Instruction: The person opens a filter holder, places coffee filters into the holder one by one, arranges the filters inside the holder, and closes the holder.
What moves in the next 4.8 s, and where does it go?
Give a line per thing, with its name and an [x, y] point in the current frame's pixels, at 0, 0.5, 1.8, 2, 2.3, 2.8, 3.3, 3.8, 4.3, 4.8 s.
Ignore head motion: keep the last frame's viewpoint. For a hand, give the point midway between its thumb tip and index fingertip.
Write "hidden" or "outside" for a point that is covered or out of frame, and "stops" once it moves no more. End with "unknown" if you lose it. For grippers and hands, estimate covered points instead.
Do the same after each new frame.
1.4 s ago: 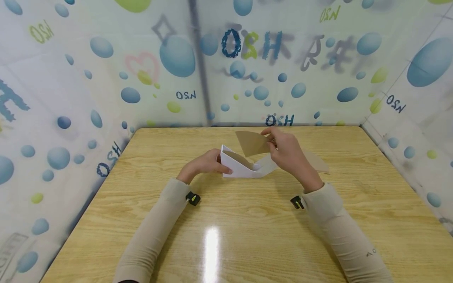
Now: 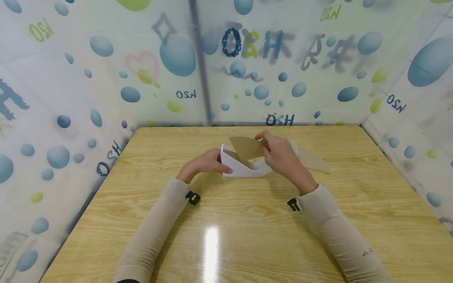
brown paper coffee filter: [246, 148] [243, 151] [240, 155] [240, 155] [239, 156] stops
right hand: [255, 143] [250, 147] [244, 155] [243, 156] [243, 159] [242, 160] [240, 161] [240, 162] [237, 165] [236, 167]

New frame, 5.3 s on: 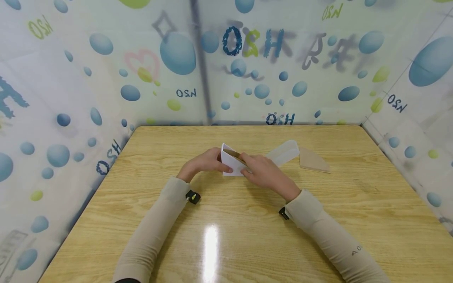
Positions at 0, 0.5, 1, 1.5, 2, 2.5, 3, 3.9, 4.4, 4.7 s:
right hand: [236, 167] [235, 167] [235, 167] [235, 166] [237, 163] [242, 155] [254, 145] [287, 125] [296, 134] [303, 141]

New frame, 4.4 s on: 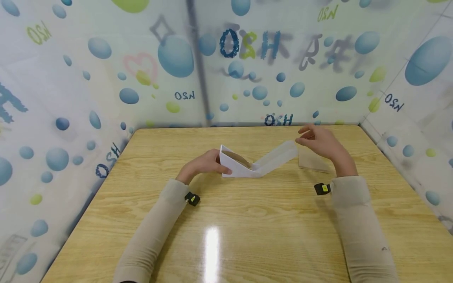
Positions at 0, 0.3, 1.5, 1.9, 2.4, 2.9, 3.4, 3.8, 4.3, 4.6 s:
brown paper coffee filter: [311, 160] [311, 160] [308, 159] [308, 158] [307, 159] [308, 158] [308, 151] [310, 137] [310, 130] [308, 128]
right hand: [294, 135] [301, 142] [307, 156] [308, 156] [311, 155] [314, 150] [317, 146] [317, 134] [316, 128] [315, 125]

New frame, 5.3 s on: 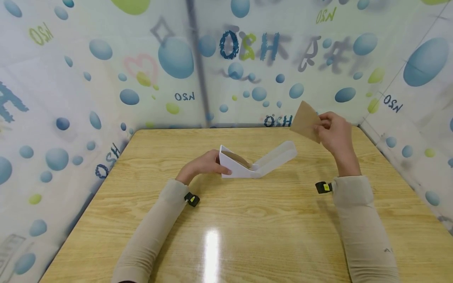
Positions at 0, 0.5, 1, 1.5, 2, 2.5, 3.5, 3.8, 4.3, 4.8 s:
brown paper coffee filter: [306, 122] [309, 117] [307, 116] [306, 115] [303, 116] [300, 117] [293, 118] [288, 119] [286, 121] [282, 120]
right hand: [313, 122] [316, 119] [314, 118] [312, 117] [308, 117] [307, 117] [298, 117] [294, 117] [291, 119] [288, 122]

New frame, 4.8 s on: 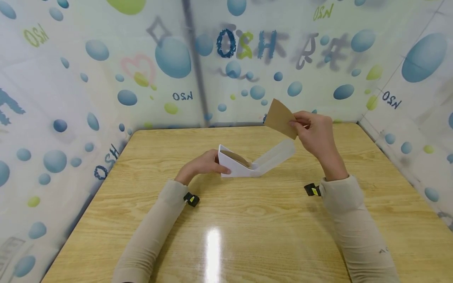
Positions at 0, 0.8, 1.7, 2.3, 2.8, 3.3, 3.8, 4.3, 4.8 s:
brown paper coffee filter: [280, 119] [276, 120] [269, 123] [266, 125] [264, 126] [263, 127] [261, 129] [258, 131] [256, 134]
right hand: [286, 120] [284, 123] [277, 127] [275, 128] [273, 129] [271, 130] [269, 131] [267, 133] [263, 136]

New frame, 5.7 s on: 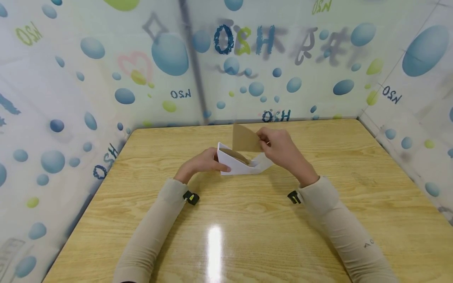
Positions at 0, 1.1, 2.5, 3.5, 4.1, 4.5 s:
brown paper coffee filter: [246, 139] [240, 147] [236, 154] stops
right hand: [254, 140] [247, 147] [241, 154] [239, 157] [237, 159] [237, 160]

